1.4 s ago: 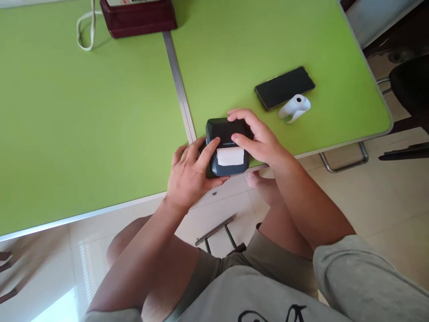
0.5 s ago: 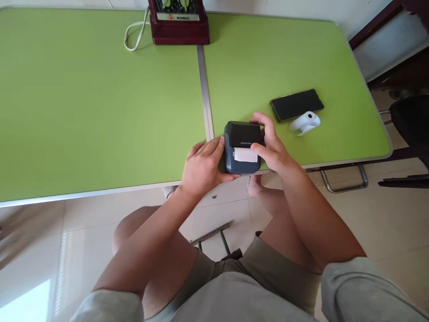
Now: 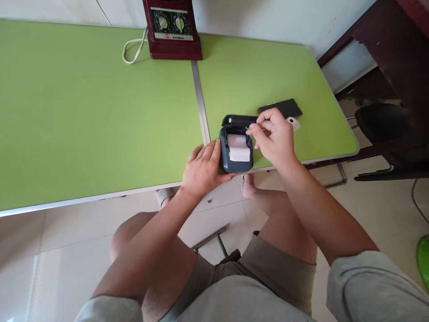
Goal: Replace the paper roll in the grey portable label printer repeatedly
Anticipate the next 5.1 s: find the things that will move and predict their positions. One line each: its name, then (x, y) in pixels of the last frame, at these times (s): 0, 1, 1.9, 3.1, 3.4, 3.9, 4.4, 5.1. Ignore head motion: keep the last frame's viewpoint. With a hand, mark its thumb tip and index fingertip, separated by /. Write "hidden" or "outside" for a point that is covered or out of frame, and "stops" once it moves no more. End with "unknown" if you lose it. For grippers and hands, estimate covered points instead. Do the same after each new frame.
white paper roll with wide core: (238, 146) (273, 141) (266, 131) stops
white paper roll with narrow core: (293, 123) (293, 123) (292, 124) (240, 136) (235, 142) (239, 148) hidden hidden
left hand: (233, 173)/(220, 141) (233, 174)/(222, 140) (235, 175)/(223, 139) (235, 175)/(222, 139) (233, 175)/(223, 138) (234, 173)/(234, 154) (235, 173)/(235, 153) (234, 174)/(234, 144)
right hand: (249, 127)/(253, 126) (256, 137)/(265, 143) (283, 131)/(293, 112) (243, 140)/(237, 134) (240, 142)/(239, 145) (249, 130)/(250, 102) (247, 133)/(259, 152) (241, 137)/(258, 152)

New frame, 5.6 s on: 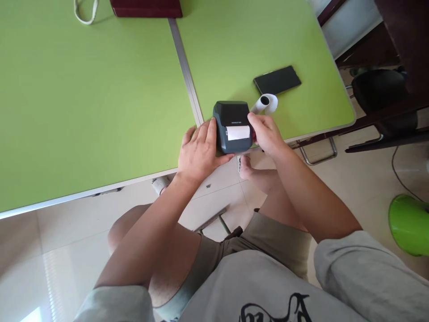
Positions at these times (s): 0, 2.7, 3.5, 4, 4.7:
white paper roll with wide core: (264, 104) (264, 104) (264, 104) (264, 104) (237, 110)

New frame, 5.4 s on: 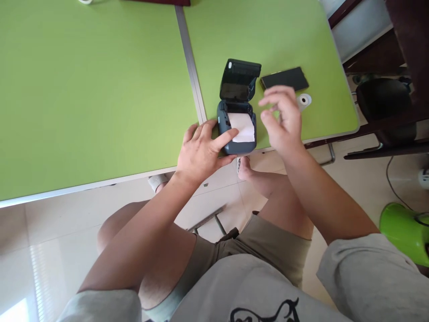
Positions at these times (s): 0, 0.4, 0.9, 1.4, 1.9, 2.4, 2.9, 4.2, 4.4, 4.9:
white paper roll with wide core: (241, 124) (240, 126) hidden hidden hidden hidden (236, 120) (276, 98) (273, 99) (267, 92)
left hand: (234, 155)/(234, 130) (234, 155)/(234, 131) (238, 156)/(226, 119) (238, 155)/(220, 114) (239, 153)/(220, 120) stops
right hand: (256, 115)/(254, 108) (263, 98)/(263, 83) (245, 115)/(239, 101) (251, 104)/(242, 102) (254, 102)/(240, 100) (243, 129)/(240, 100) (258, 78)/(258, 83) (258, 102)/(266, 104) (256, 104)/(265, 107) (282, 104)/(291, 81)

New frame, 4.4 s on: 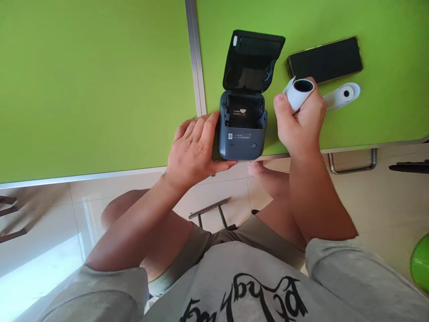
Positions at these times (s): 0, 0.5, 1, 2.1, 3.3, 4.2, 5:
white paper roll with wide core: (298, 93) (288, 86) stops
white paper roll with narrow core: (341, 96) (341, 96) (336, 99) (250, 104) (242, 125) hidden hidden
left hand: (243, 167)/(220, 113) (243, 165)/(221, 114) (242, 163)/(221, 114) (243, 162)/(224, 114) (238, 162)/(237, 125) (235, 162)/(239, 129) (238, 162)/(232, 118)
right hand: (273, 97)/(285, 103) (310, 103)/(333, 67) (308, 103)/(325, 78) (244, 115)/(248, 105) (243, 139)/(241, 154) (263, 98)/(283, 128) (250, 116)/(275, 139)

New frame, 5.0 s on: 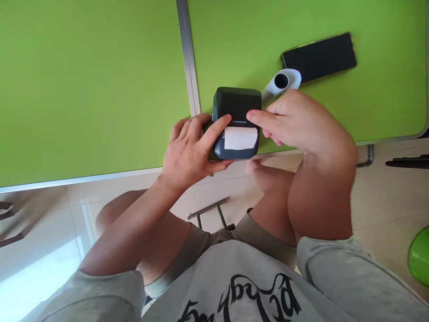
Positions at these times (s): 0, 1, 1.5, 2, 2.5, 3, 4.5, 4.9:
white paper roll with wide core: (280, 84) (280, 84) (280, 84) (280, 84) (280, 84) (280, 84) (281, 89) (266, 91)
white paper roll with narrow core: hidden hidden hidden (241, 117) (240, 119) (391, 28) (329, 85) (329, 85)
left hand: (234, 161)/(227, 117) (235, 162)/(218, 112) stops
right hand: (244, 115)/(269, 138) (236, 110)/(267, 142) (239, 129)/(265, 133) (262, 87)/(283, 79) (248, 116)/(234, 107) (389, 15)/(354, 29) (265, 91)/(281, 64) (254, 104)/(243, 71)

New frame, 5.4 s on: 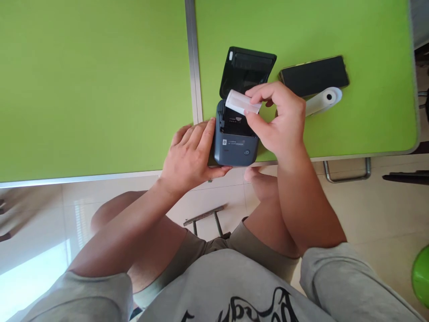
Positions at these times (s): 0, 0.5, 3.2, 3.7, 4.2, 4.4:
white paper roll with wide core: (243, 103) (237, 118) hidden hidden hidden hidden
right hand: (249, 110)/(245, 108) (247, 115)/(249, 122) (235, 121)/(239, 119) stops

